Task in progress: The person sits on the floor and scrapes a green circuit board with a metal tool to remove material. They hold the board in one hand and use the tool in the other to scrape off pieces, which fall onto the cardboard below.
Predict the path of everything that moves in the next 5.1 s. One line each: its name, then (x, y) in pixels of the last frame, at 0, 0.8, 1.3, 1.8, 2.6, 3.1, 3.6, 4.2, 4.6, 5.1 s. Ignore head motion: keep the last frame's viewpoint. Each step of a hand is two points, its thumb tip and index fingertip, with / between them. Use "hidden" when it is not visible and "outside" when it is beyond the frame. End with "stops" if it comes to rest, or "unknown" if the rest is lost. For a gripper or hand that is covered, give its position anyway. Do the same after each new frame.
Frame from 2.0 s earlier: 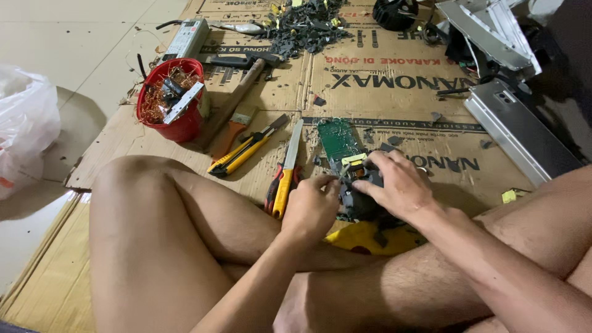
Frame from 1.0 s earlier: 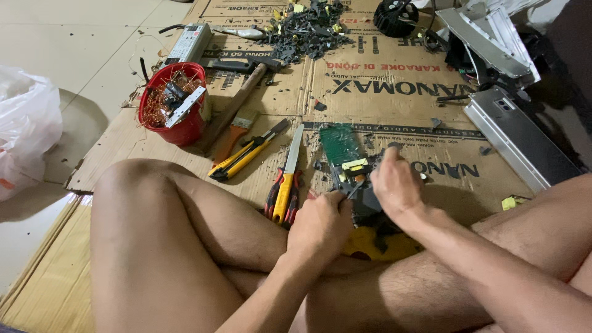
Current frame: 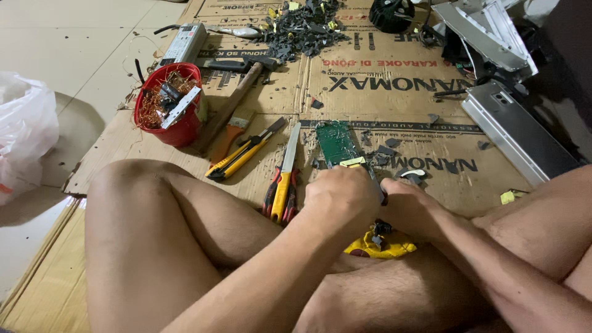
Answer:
thin metal scraping tool: hidden hidden hidden (328, 184) hidden hidden hidden (356, 197) (349, 190) (340, 182)
left hand: (355, 199)/(354, 203) (344, 221)/(364, 212) (355, 210)/(355, 180) (336, 189)/(335, 171) (353, 205)/(347, 207) (362, 190)/(354, 195) (357, 219)/(349, 223) (358, 201)/(363, 192) (357, 197)/(376, 182) (346, 188)/(348, 171)
right hand: (368, 208)/(383, 206) (362, 207)/(384, 202) (372, 213)/(382, 194) (367, 205)/(385, 193) (352, 208)/(375, 198) (359, 196)/(379, 203) (374, 176)/(379, 189) (372, 207)/(381, 195) (370, 206)/(375, 193) (355, 207)/(373, 194)

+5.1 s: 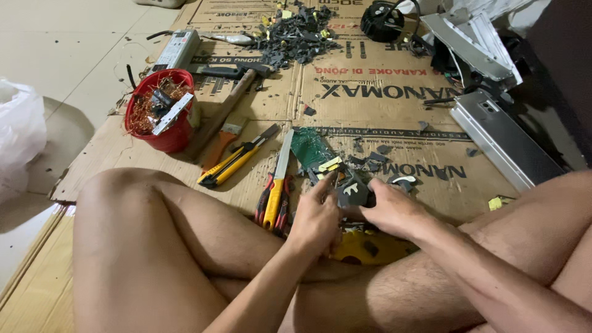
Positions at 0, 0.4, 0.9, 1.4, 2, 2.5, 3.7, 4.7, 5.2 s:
green circuit board with grey coating: (331, 169) (331, 170) (352, 169) (359, 169) (359, 163) (364, 159) (342, 171) (340, 178) (339, 178)
thin metal scraping tool: (333, 188) (324, 196) (320, 197) (332, 183) hidden hidden hidden (317, 188) (317, 191)
left hand: (338, 195)/(340, 177) (327, 210)/(320, 202) (321, 203)/(324, 196) (328, 193)/(335, 181) (351, 190)/(357, 185) (357, 179)/(365, 174) (337, 202)/(341, 201) (311, 196)/(315, 197) (311, 201)/(319, 198)
right hand: (348, 213)/(366, 200) (352, 209)/(364, 186) (356, 181)/(380, 183) (367, 188)/(376, 195) (351, 191)/(373, 178) (363, 182)/(377, 178) (356, 199)/(365, 180) (330, 206)/(363, 175) (331, 204)/(363, 177)

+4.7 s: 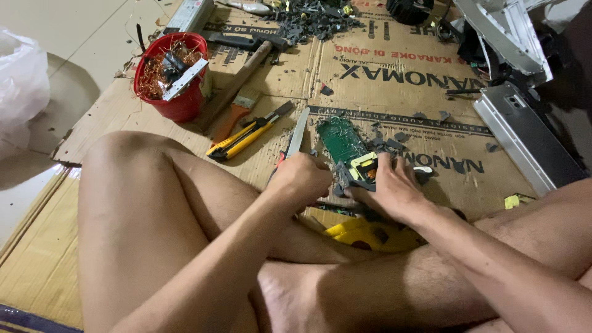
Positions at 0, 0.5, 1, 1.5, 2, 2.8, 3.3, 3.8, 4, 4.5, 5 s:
left hand: (325, 178)/(329, 178) (326, 182)/(333, 180) (327, 175)/(328, 179) (357, 185)/(357, 187) (319, 177)/(328, 175) (325, 186)/(332, 185) (332, 189)/(334, 189) (326, 180)/(330, 180) (329, 182)/(335, 180) (326, 189)/(321, 190) (326, 199)/(324, 202)
right hand: (343, 189)/(378, 161) (344, 188)/(378, 162) (367, 200)/(381, 168) (367, 192)/(382, 164) (348, 185)/(381, 159) (362, 195)/(379, 163) (358, 197)/(376, 166) (351, 199)/(379, 161) (354, 197)/(379, 160) (362, 194)/(374, 159) (358, 200)/(378, 161)

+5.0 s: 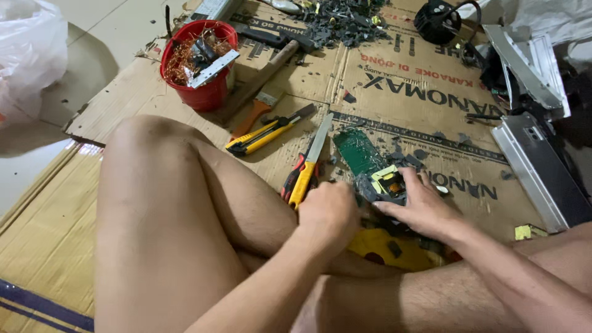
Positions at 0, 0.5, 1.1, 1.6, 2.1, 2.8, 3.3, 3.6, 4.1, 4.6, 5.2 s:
left hand: (344, 207)/(340, 209) (364, 199)/(371, 191) (358, 197)/(364, 195) (360, 203)/(365, 197) (355, 208)/(359, 213) (363, 186)/(358, 192) (377, 214)/(378, 220) (357, 208)/(365, 210) (354, 194)/(359, 193) (362, 202)/(370, 202) (360, 205)/(367, 201)
right hand: (374, 212)/(397, 175) (380, 183)/(410, 172) (373, 199)/(401, 170) (373, 198)/(403, 172) (371, 203)/(402, 175) (376, 186)/(402, 175) (375, 207)/(402, 173) (373, 203)/(402, 176) (371, 194)/(400, 161) (375, 189)/(406, 163) (372, 195)/(403, 174)

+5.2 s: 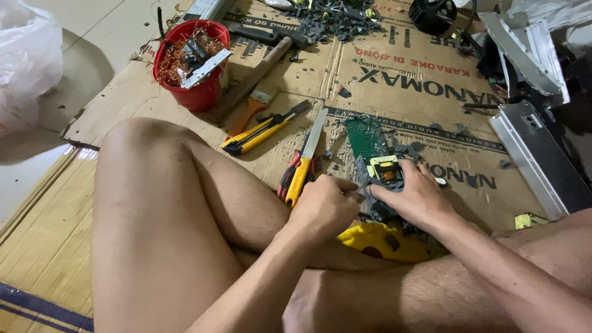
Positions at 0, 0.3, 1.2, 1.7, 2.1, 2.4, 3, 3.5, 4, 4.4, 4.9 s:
green circuit board with grey coating: (377, 165) (374, 165) (373, 164) (372, 152) (375, 164) (374, 165) (374, 166) (374, 165) (381, 164) (381, 163) (379, 168)
left hand: (354, 199)/(362, 195) (351, 192)/(361, 193) (352, 208)/(357, 209) (383, 201)/(377, 194) (358, 196)/(363, 198) (356, 193)/(359, 192) (355, 199)/(359, 199) (353, 201)/(348, 199) (351, 211)/(354, 214) (360, 206)/(358, 205) (355, 191)/(348, 198)
right hand: (367, 189)/(399, 166) (368, 196)/(397, 170) (369, 193)/(397, 168) (376, 200)/(398, 168) (371, 190)/(399, 164) (367, 191)/(398, 164) (368, 194)/(397, 167) (369, 191)/(394, 169) (366, 190)/(402, 170) (371, 191)/(405, 172) (370, 194)/(399, 167)

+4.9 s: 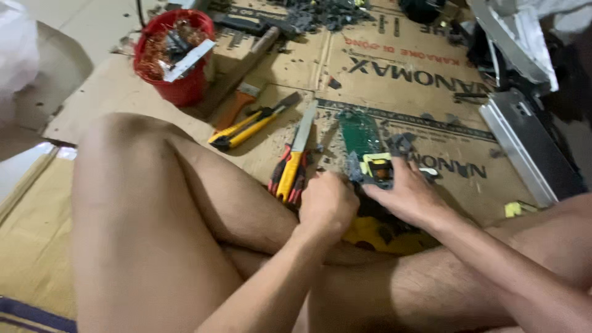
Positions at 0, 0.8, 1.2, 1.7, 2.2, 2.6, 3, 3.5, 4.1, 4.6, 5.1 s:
green circuit board with grey coating: (370, 160) (363, 155) (367, 157) (367, 146) (363, 157) (374, 158) (373, 149) (378, 151) (375, 149) (373, 151) (358, 152)
left hand: (346, 184)/(339, 192) (344, 189)/(356, 189) (341, 185)/(350, 190) (346, 181)/(354, 183) (343, 199)/(347, 198) (354, 195)/(358, 198) (376, 192)/(371, 197) (392, 183)/(371, 199) (360, 173)/(359, 173) (386, 185)/(379, 183) (353, 177)/(354, 191)
right hand: (361, 187)/(390, 159) (363, 170)/(387, 163) (363, 176)/(393, 159) (372, 158)/(383, 150) (367, 178)/(381, 180) (369, 172)/(386, 162) (360, 185)/(384, 185) (388, 180)/(398, 178) (355, 182)/(389, 178) (363, 194)/(381, 184) (376, 183)/(384, 154)

